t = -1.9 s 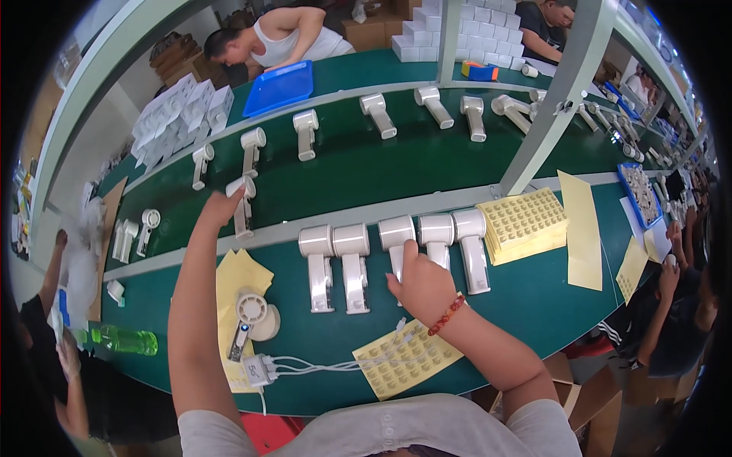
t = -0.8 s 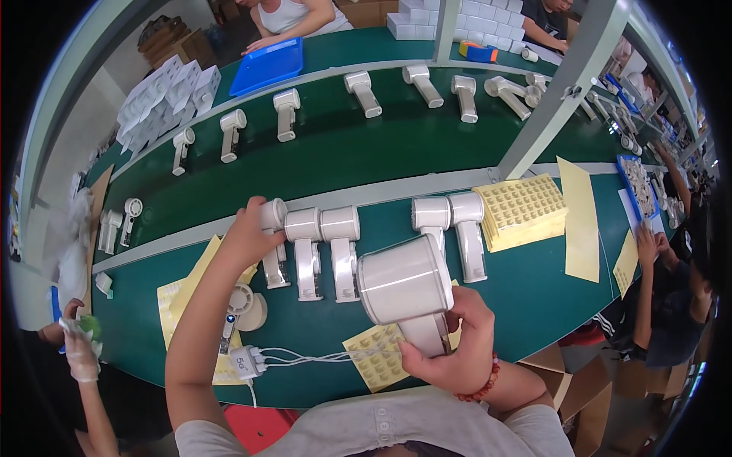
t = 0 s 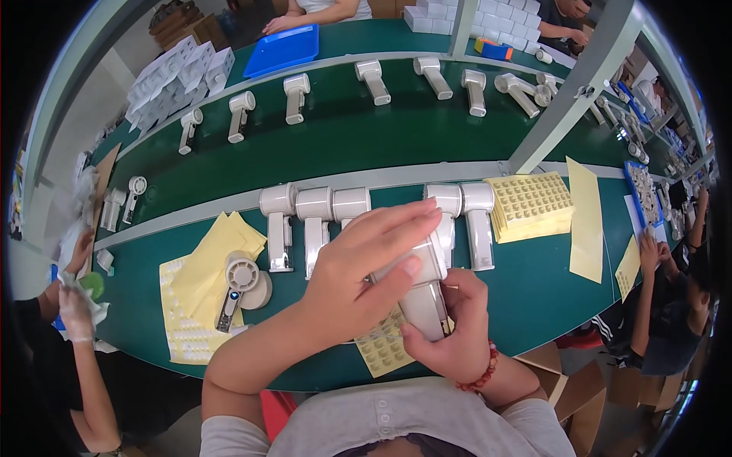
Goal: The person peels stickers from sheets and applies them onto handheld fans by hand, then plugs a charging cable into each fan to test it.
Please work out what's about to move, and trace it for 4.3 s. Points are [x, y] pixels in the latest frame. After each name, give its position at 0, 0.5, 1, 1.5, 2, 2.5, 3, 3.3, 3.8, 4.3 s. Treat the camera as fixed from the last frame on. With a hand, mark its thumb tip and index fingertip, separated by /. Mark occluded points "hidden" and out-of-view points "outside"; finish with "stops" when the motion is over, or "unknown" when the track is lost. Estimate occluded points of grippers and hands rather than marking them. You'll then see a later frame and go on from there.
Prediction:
white handheld fan: [278, 224] [278, 224] [284, 212] [336, 239] [365, 304] [337, 370] [310, 245] [283, 215] [299, 223] [295, 227]
white handheld fan: [419, 280] [423, 269] [424, 254] [409, 237] [438, 288] [423, 344] [406, 234] [417, 214] [409, 221] [424, 214]
left hand: [415, 268]/[437, 222] [305, 220]/[301, 209] [292, 229]/[248, 189] [350, 258]/[346, 224] [360, 290]/[377, 263] [346, 331]/[353, 313] [323, 263]/[301, 234] [285, 216]/[278, 207] [294, 221]/[277, 184] [293, 230]/[265, 187]
right hand: [402, 329]/[440, 278] [428, 295]/[424, 259] [431, 263]/[418, 252] [406, 270]/[412, 229] [422, 289]/[432, 258] [421, 341]/[429, 292] [421, 245]/[406, 237] [417, 230]/[431, 215] [409, 232]/[428, 211] [478, 257]/[488, 235]

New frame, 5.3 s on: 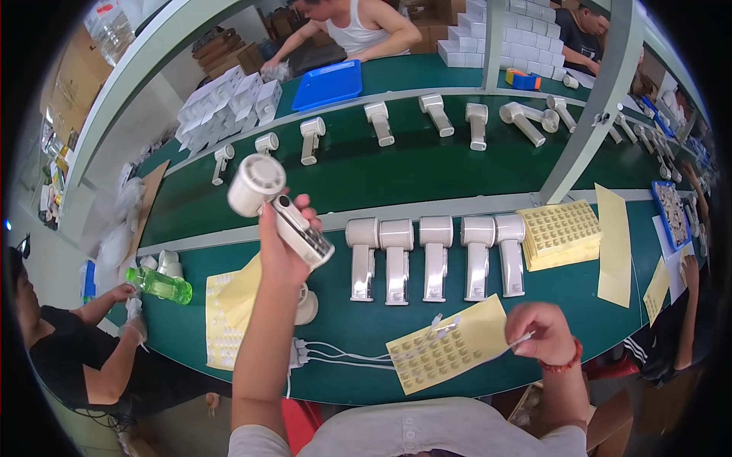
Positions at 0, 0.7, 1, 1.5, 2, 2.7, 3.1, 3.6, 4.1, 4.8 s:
white handheld fan: [278, 209] [344, 206] [362, 200] [387, 188] [382, 196] [390, 191] [343, 147] [362, 161] stops
white handheld fan: [363, 255] [363, 255] [363, 255] [363, 255] [363, 255] [363, 255] [363, 255] [363, 255] [356, 243] [362, 212]
white charging cable: [417, 368] [409, 341] [411, 340] [414, 339] [419, 340] [415, 342] [395, 340] [357, 357] [357, 360] [422, 339]
left hand: [260, 204]/[286, 189] [310, 202]/[342, 179] [322, 198]/[350, 178] [339, 226]/[363, 190] [337, 230]/[358, 192] [401, 212]/[379, 194] [347, 165]/[338, 168] [378, 239]/[340, 232] [351, 256]/[356, 249] [325, 208]/[364, 188]
right hand: [515, 348]/[514, 338] [397, 279]/[382, 293] [400, 277]/[385, 286] [394, 292]/[389, 306] [402, 289]/[397, 300] [399, 271]/[400, 281] [402, 305]/[401, 301] [410, 371]/[404, 363] [405, 368]/[394, 361] [418, 270]/[403, 282]

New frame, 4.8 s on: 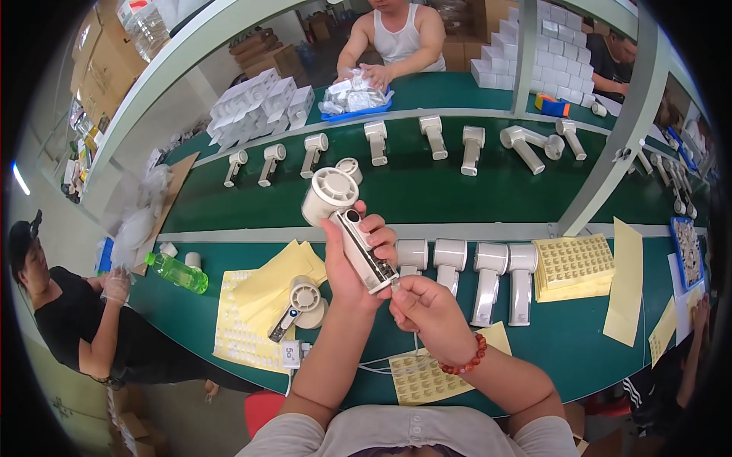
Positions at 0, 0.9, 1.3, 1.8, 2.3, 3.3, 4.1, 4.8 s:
white handheld fan: [349, 228] [368, 231] [364, 186] [387, 179] [392, 182] stops
white handheld fan: [412, 257] [412, 257] [412, 257] [412, 257] [389, 259] [360, 227] [378, 226] [394, 157]
white charging cable: [406, 356] [405, 367] [383, 365] [375, 360] [368, 368] [414, 362] [421, 362] [391, 366]
left hand: [320, 220]/[357, 205] [338, 224]/[376, 210] [385, 192]/[377, 196] [377, 185]/[362, 182] [398, 271]/[395, 262] [355, 236]/[374, 206] [357, 258]/[369, 210] [402, 175]/[389, 164]
right hand: [398, 290]/[383, 299] [391, 311]/[379, 318] [373, 314]/[377, 317] [366, 365]/[364, 359] [376, 358]/[373, 353] [410, 300]/[396, 312] [405, 304]/[393, 313] [382, 335]/[382, 329]

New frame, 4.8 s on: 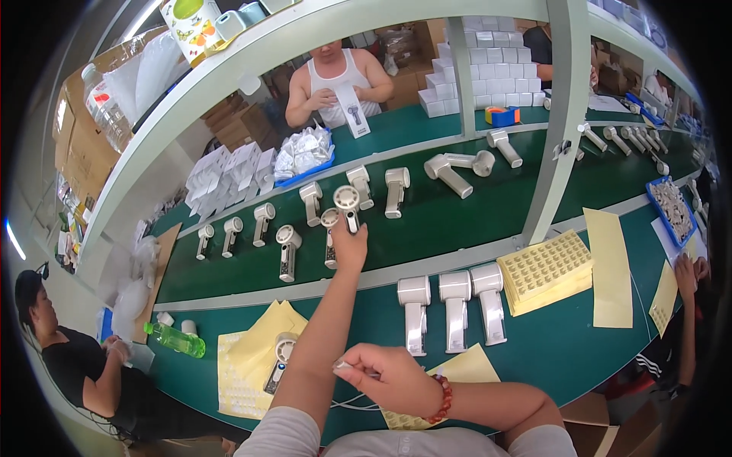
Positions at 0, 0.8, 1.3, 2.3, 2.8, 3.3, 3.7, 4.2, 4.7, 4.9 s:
white handheld fan: [349, 208] [340, 227] stops
white handheld fan: [414, 311] [376, 277] [317, 273] [390, 211] [408, 210] [394, 221] stops
white handheld fan: [455, 306] [455, 306] [455, 306] [455, 306] [455, 306] [457, 302] [380, 261] [294, 277] stops
white charging cable: [355, 399] [357, 400] [377, 392] [371, 400] [343, 384] [330, 417] [365, 399] [372, 395] [375, 392] [378, 391]
left hand: [362, 222]/[348, 214] [381, 291]/[386, 284] [308, 273]/[329, 252] [387, 204]/[397, 206] [418, 220]/[385, 206] [467, 312]/[429, 269] [388, 267]/[397, 257] [316, 287]/[324, 250] [308, 283]/[318, 253] [304, 284]/[318, 248]
right hand: [341, 372]/[343, 367] [349, 373]/[342, 373] [359, 336]/[351, 345] [356, 365]/[348, 361] [346, 391]/[332, 388] [334, 423]/[331, 416] [353, 372]/[343, 368] [357, 352]/[346, 358] [361, 342]/[352, 350] [366, 341]/[353, 350]

